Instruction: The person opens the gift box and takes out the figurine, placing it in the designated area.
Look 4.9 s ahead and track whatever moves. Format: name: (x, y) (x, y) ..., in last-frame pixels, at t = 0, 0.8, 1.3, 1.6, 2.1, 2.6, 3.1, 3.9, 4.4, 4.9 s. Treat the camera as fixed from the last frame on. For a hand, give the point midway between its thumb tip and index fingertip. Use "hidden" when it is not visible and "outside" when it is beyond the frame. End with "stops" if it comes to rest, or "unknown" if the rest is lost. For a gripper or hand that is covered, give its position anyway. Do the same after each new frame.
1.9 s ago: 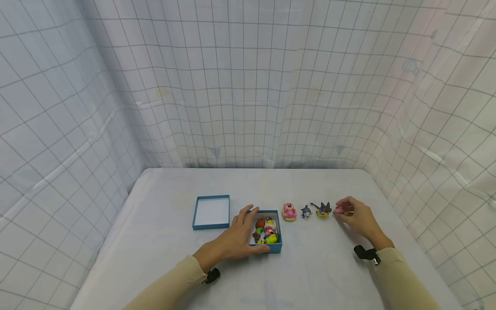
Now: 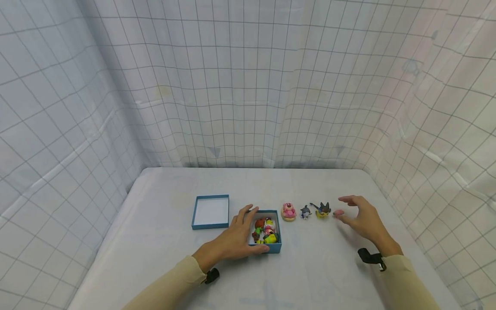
yellow-green figurine: (270, 239) (270, 239) (270, 239) (270, 239) (270, 239) (270, 239) (267, 238) (266, 235) (266, 232) (265, 230)
right hand: (329, 208) (308, 209) (288, 217) (280, 224) (268, 232) (262, 239) (259, 238) (256, 235) (255, 230) (254, 228)

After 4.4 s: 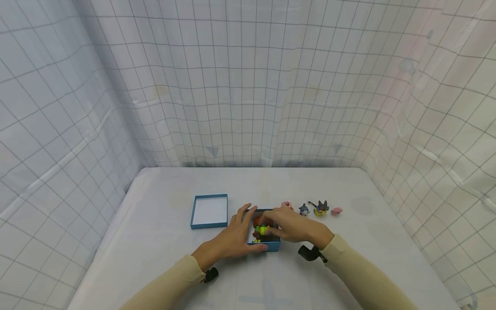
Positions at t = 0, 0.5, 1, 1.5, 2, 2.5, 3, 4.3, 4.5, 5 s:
yellow-green figurine: (264, 231) (264, 229) (266, 226) (269, 222) (274, 220) (282, 219) (289, 220) (289, 226) stops
right hand: (253, 229) (253, 227) (254, 226) (258, 224) (262, 222) (267, 223) (273, 224) (280, 227) stops

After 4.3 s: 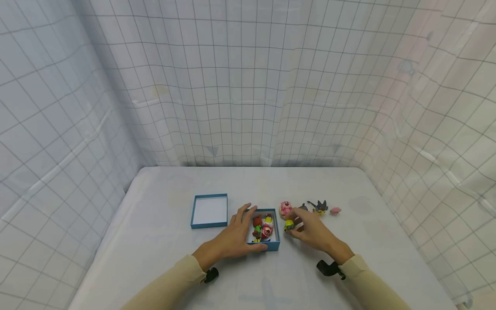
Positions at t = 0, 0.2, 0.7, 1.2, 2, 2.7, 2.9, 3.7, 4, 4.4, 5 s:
right hand: (279, 227) (280, 227) (280, 229) (279, 230) (278, 231) (273, 224) (270, 224) (258, 229) (256, 230) stops

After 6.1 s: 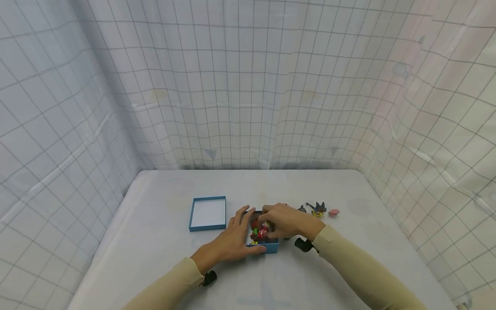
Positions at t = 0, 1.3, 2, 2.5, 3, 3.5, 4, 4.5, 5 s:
bright pink, white and yellow figurine: (263, 231) (264, 224) (265, 222) (269, 219) (270, 216) (273, 213) (279, 211) (284, 210) (289, 210)
right hand: (255, 232) (254, 226) (257, 223) (260, 220) (263, 218) (266, 217) (270, 215) (275, 214) (281, 213)

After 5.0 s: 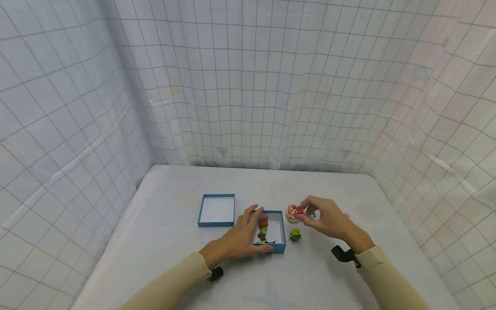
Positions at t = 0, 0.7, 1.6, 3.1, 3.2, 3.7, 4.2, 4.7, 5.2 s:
bright pink, white and yellow figurine: (298, 211) (306, 215) (313, 222) (317, 227) (317, 227) (317, 228) (316, 231) (316, 231) hidden
right hand: (290, 214) (297, 217) (305, 224) (308, 228) (308, 228) (307, 226) (311, 217) (299, 212) (281, 213)

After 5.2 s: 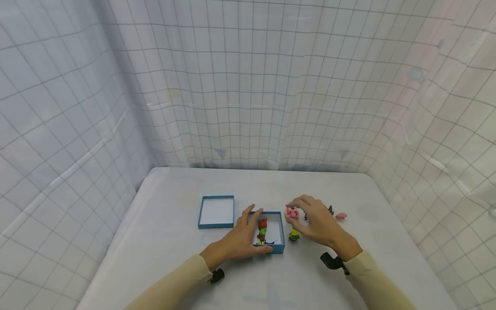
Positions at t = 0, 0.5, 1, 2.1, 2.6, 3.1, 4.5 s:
right hand: (279, 215) (267, 221) (259, 226) (255, 231) (255, 231) (254, 231) (260, 225)

